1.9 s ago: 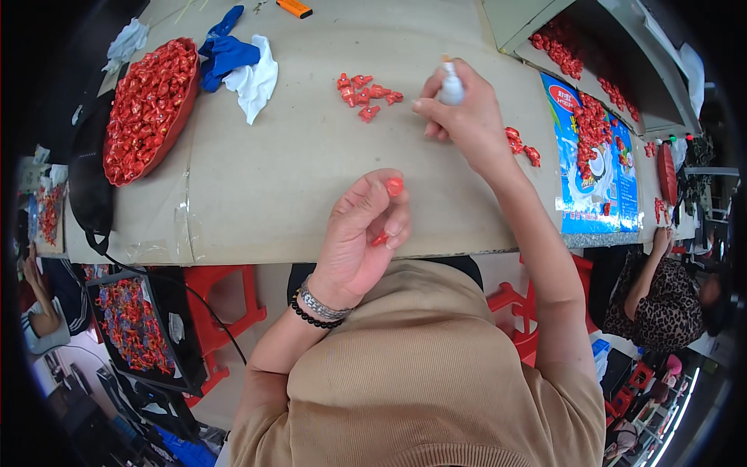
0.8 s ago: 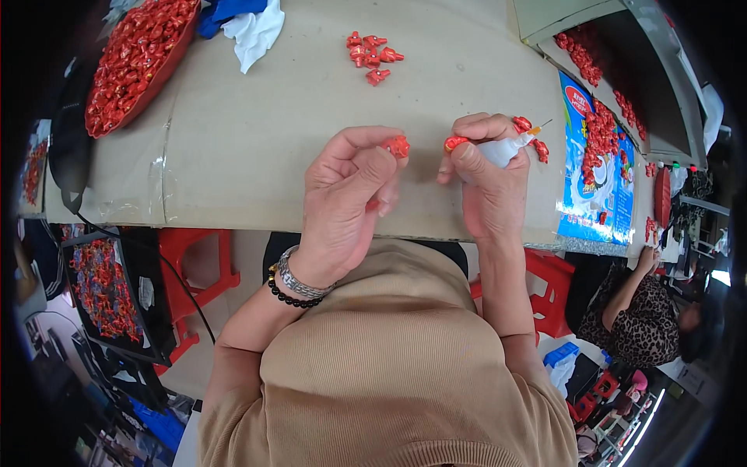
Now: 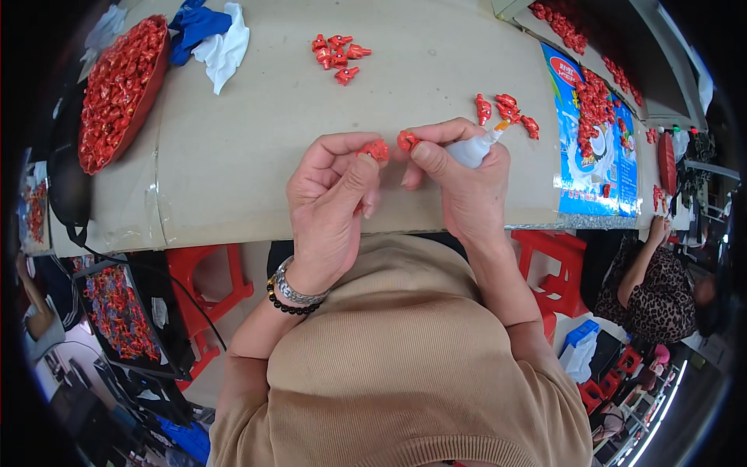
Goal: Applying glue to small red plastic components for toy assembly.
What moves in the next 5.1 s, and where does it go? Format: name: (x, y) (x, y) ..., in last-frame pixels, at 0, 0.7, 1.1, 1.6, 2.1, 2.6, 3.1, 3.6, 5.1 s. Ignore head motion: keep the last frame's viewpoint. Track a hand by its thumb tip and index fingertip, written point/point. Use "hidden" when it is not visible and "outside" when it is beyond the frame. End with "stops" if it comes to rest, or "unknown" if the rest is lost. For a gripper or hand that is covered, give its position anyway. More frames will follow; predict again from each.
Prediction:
white glue bottle with orange nozzle: (473, 149) (450, 180) (438, 182) (433, 190) (475, 175) (482, 169) (465, 203) (454, 214) (589, 154)
small red plastic toy part: (375, 151) (373, 158) (374, 161) (380, 168) (392, 161) (401, 175) (390, 166) (394, 174) (522, 107)
small red plastic toy body piece: (407, 140) (387, 158) (385, 162) (388, 168) (405, 156) (416, 169) (405, 157) (404, 165) (526, 109)
left hand: (366, 153)/(372, 138) (348, 146)/(370, 165) (357, 153)/(373, 166) (366, 159)/(371, 174) (387, 164)/(388, 158) (393, 179)/(391, 163) (386, 172)/(380, 155) (389, 181)/(388, 169) (515, 108)/(515, 96)
right hand: (414, 144)/(415, 136) (393, 166)/(408, 153) (386, 174)/(399, 165) (382, 177)/(400, 173) (413, 164)/(425, 151) (427, 164)/(434, 161) (410, 185)/(419, 164) (401, 194)/(413, 177) (562, 122)/(567, 110)

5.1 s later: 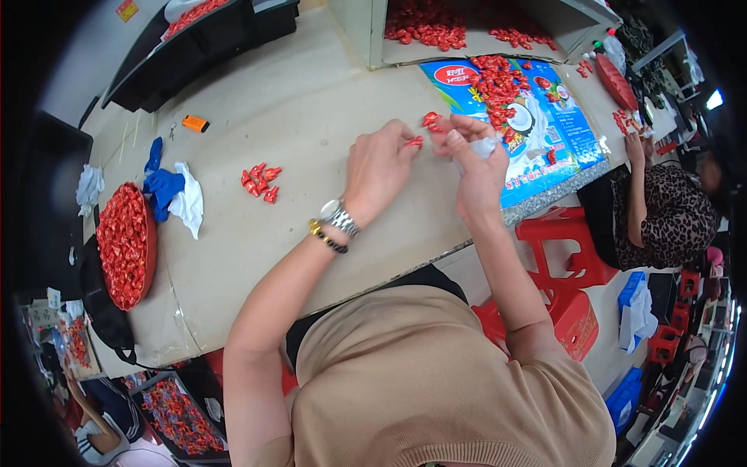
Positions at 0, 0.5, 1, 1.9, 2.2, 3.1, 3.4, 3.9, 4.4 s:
white glue bottle with orange nozzle: (482, 147) (367, 145) (340, 136) stops
small red plastic toy part: (414, 142) (429, 133) hidden hidden hidden hidden hidden hidden hidden
small red plastic toy body piece: (419, 141) (430, 122) hidden hidden hidden hidden hidden hidden hidden
handful of red plastic parts: hidden hidden hidden hidden hidden hidden hidden (520, 77) (310, 203)
left hand: (411, 146)/(408, 135) (334, 164)/(331, 151) (304, 161)/(303, 160) (324, 167)/(320, 163) (329, 159)/(322, 160) (326, 154)/(320, 151) (322, 151)/(320, 151) (291, 140)/(287, 140) (204, 151)/(205, 145)
right hand: (450, 134)/(454, 118) (351, 163)/(349, 146) (396, 126)/(385, 84) (428, 2)/outside outside (446, 3)/outside (478, 6)/(483, 6) (510, 41)/(506, 48) (314, 209)/(316, 198)

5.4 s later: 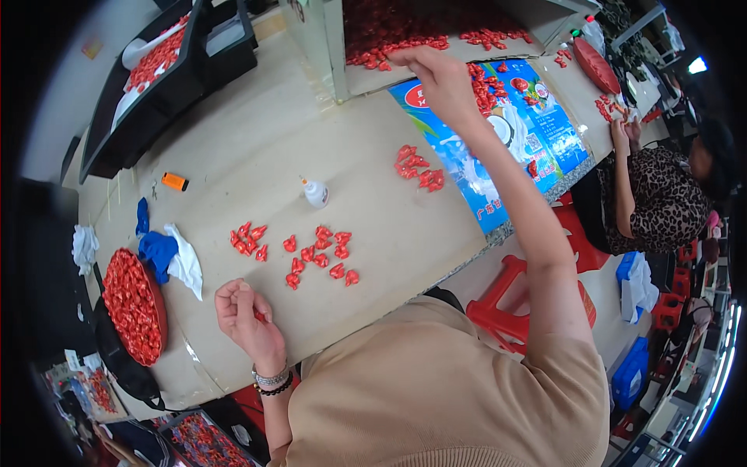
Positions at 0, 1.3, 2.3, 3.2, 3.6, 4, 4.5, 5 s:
white glue bottle with orange nozzle: (315, 193) (315, 193) (315, 193) (315, 193) (315, 193) (315, 193) (317, 189) (311, 259)
small red plastic toy part: (259, 315) hidden hidden hidden (249, 307) (255, 280) (266, 280) (275, 274)
left hand: (242, 286)/(242, 285) (255, 285)/(254, 286) (254, 287)/(252, 284) (256, 286)/(254, 286) (231, 297)/(226, 283) (240, 280)/(249, 265) (242, 279)/(264, 270) (261, 278)/(278, 266)
right hand: (413, 65)/(398, 55) (376, 61)/(354, 50) (404, 27)/(398, 20) (405, 69)/(393, 49) (444, 95)/(437, 78) (356, 196)/(354, 155) (327, 200)/(323, 173) (337, 249)/(335, 217)

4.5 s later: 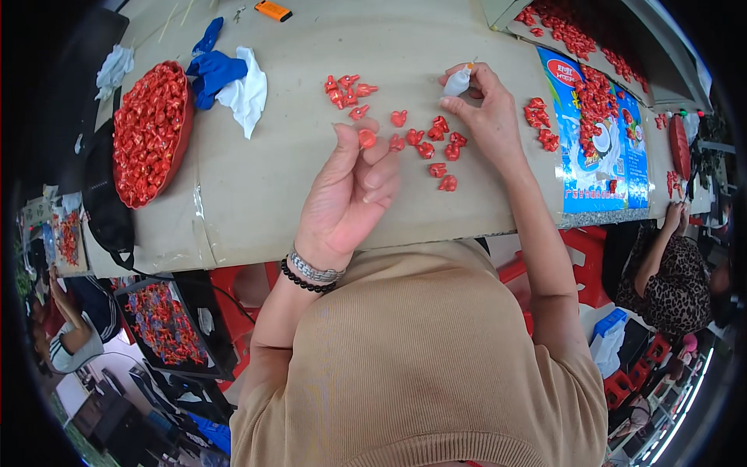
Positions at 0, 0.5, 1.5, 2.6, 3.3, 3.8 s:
white glue bottle with orange nozzle: (458, 82) (487, 130) (459, 173) (463, 173) (453, 174) (485, 128)
small red plastic toy part: (366, 138) (377, 137) (385, 152) (387, 155) (385, 156) (379, 150)
left hand: (334, 124)/(371, 125) (356, 135)/(385, 131) (361, 147)/(393, 143) (364, 148)/(395, 146) (362, 149)/(394, 149) (357, 145)/(384, 146)
right hand: (447, 100)/(456, 74) (488, 141)/(494, 112) (454, 183)/(467, 157) (458, 183)/(470, 159) (451, 181)/(461, 162) (477, 137)/(496, 107)

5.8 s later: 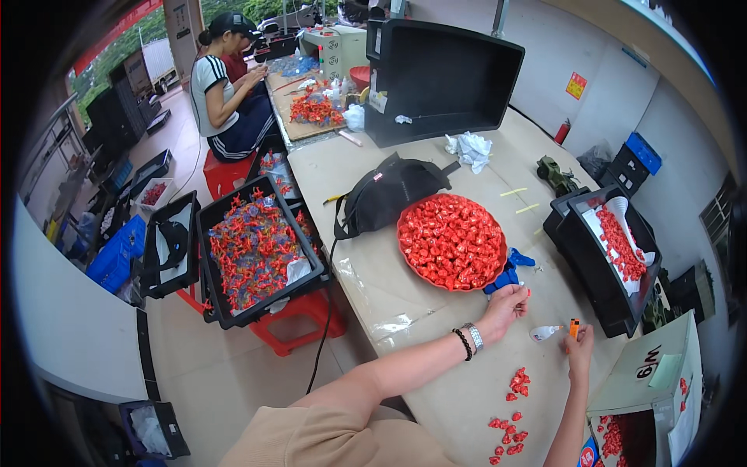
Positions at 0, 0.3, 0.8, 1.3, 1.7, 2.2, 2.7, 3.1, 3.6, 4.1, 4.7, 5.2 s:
orange lighter: (574, 329) (577, 337) (582, 343) (573, 348) (587, 349) (576, 336) (572, 334) stops
right hand: (568, 336)/(576, 331) (568, 341)/(571, 332) (581, 340)/(581, 332) (586, 336)/(573, 335) (600, 339)/(576, 349) (564, 335)/(578, 337) stops

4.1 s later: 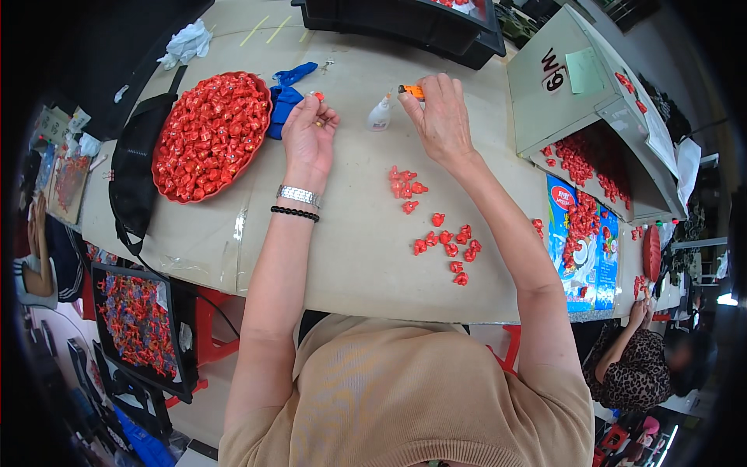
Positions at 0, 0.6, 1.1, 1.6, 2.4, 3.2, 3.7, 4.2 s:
white glue bottle with orange nozzle: (379, 116) (379, 116) (379, 116) (379, 116) (380, 114) (328, 63) (323, 63) (345, 65)
orange lighter: (412, 91) (411, 91) (413, 91) (417, 89) (440, 109) stops
small red plastic toy part: (319, 97) (318, 97) (317, 97) (318, 97) (322, 96) (358, 112) stops
left hand: (311, 94)/(317, 98) (311, 95)/(317, 97) (309, 97)/(317, 99) (309, 96)/(315, 99) (314, 95)/(320, 96) (348, 113)/(357, 107) (349, 112)/(358, 103) (346, 108)/(353, 102)
right hand: (402, 99)/(420, 90) (402, 97)/(420, 89) (404, 100)/(421, 92) (408, 93)/(426, 87) (387, 128)/(390, 105) (344, 70)/(341, 56) (342, 67)/(337, 56) (354, 71)/(357, 58)

